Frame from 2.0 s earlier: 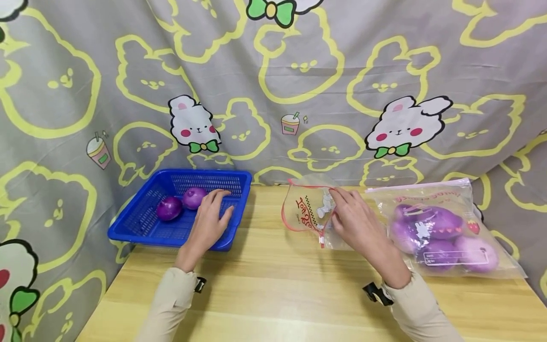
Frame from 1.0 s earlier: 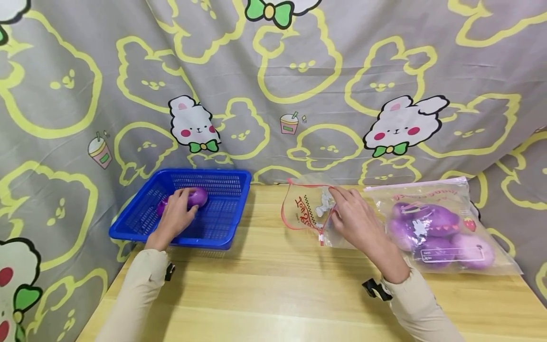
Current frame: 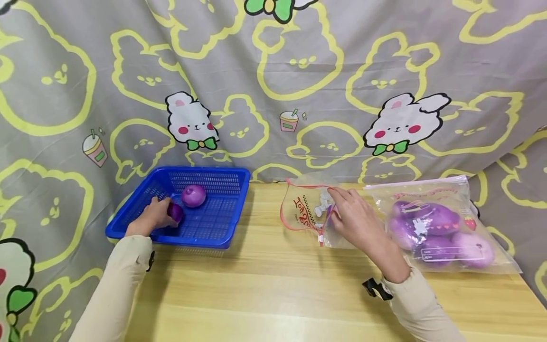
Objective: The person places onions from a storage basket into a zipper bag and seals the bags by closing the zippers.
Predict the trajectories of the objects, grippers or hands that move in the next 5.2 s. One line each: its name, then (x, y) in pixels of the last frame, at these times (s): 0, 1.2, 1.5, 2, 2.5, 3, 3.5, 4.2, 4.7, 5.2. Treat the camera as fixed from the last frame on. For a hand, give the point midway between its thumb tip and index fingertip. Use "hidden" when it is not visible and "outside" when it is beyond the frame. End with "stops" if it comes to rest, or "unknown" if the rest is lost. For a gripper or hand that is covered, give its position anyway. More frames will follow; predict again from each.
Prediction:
purple onion: (173, 213) (200, 193) (212, 189) (243, 190) (269, 195) (296, 200) (300, 202) (302, 207) (325, 211) (325, 211)
Toy Story zipper bag: (316, 214) (320, 214) (320, 214) (321, 214) (322, 214) (324, 215) (325, 212) (328, 210) stops
left hand: (171, 215) (201, 196) (214, 191) (245, 191) (272, 198) (299, 202) (300, 206) (304, 210) (303, 211) (310, 214)

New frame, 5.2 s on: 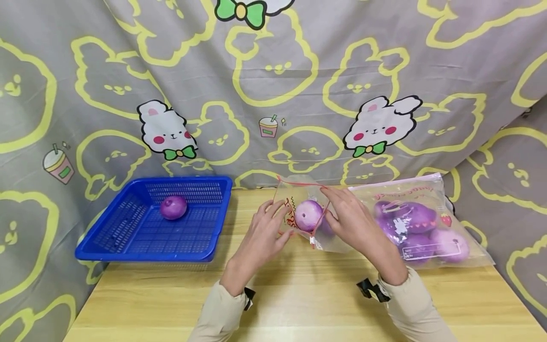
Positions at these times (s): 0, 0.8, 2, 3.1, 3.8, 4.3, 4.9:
purple onion: (174, 207) (174, 207) (176, 204) (184, 220) (188, 218) (195, 208) (215, 202)
left hand: (292, 220) (256, 202) (185, 201) (186, 219) (190, 215) (196, 206) (218, 202)

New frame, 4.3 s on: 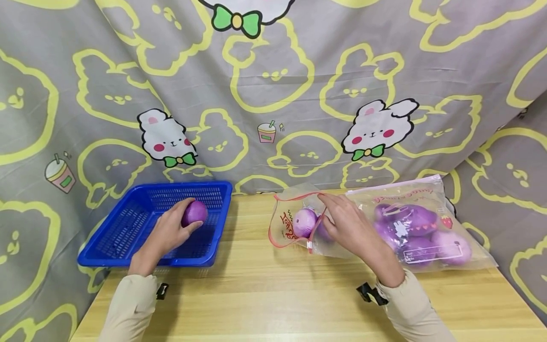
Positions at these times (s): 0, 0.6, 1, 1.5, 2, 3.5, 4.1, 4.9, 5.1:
purple onion: (304, 222) (304, 222) (304, 222) (304, 222) (304, 222) (304, 222) (304, 222) (306, 214) (293, 233)
purple onion: (195, 214) (214, 207) (234, 206) (274, 214) (289, 219) (293, 233) (293, 233) (289, 214) (270, 223)
Toy Story zipper bag: (308, 221) (308, 221) (308, 221) (310, 220) (312, 220) (309, 227) (305, 230) (296, 212) (291, 219)
left hand: (196, 211) (217, 208) (238, 208) (276, 216) (292, 219) (274, 219) (269, 210) (252, 204) (238, 199)

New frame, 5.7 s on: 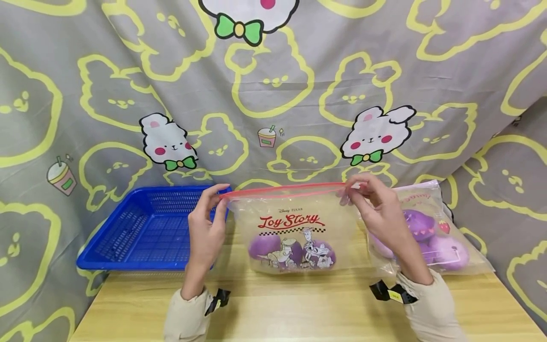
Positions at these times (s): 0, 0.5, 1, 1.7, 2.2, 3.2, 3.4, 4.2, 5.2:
purple onion: (292, 253) (295, 246) hidden hidden hidden (294, 266) (292, 265) (297, 265) (303, 267)
purple onion: (265, 249) (267, 242) (238, 242) (241, 244) (249, 249) (265, 259) (264, 257) (266, 258) (274, 262)
Toy Story zipper bag: (289, 231) (291, 224) (263, 235) (271, 240) (288, 243) (288, 241) (288, 240) (293, 239) (298, 239)
left hand: (226, 193) (228, 192) (331, 210) (326, 210) (317, 208) (296, 205) (290, 204) (272, 205) (247, 204)
right hand: (349, 189) (348, 189) (325, 214) (329, 212) (338, 210) (342, 207) (343, 206) (350, 201) (360, 196)

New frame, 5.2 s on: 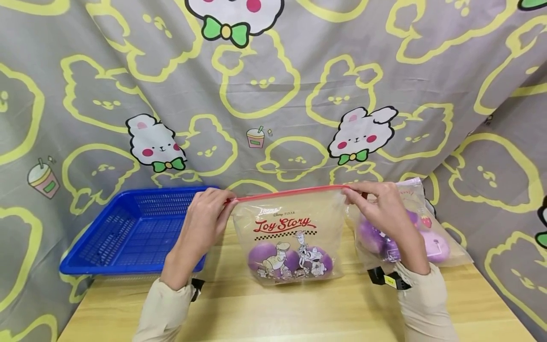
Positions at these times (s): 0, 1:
left hand: (236, 202) (228, 192)
right hand: (345, 192) (336, 184)

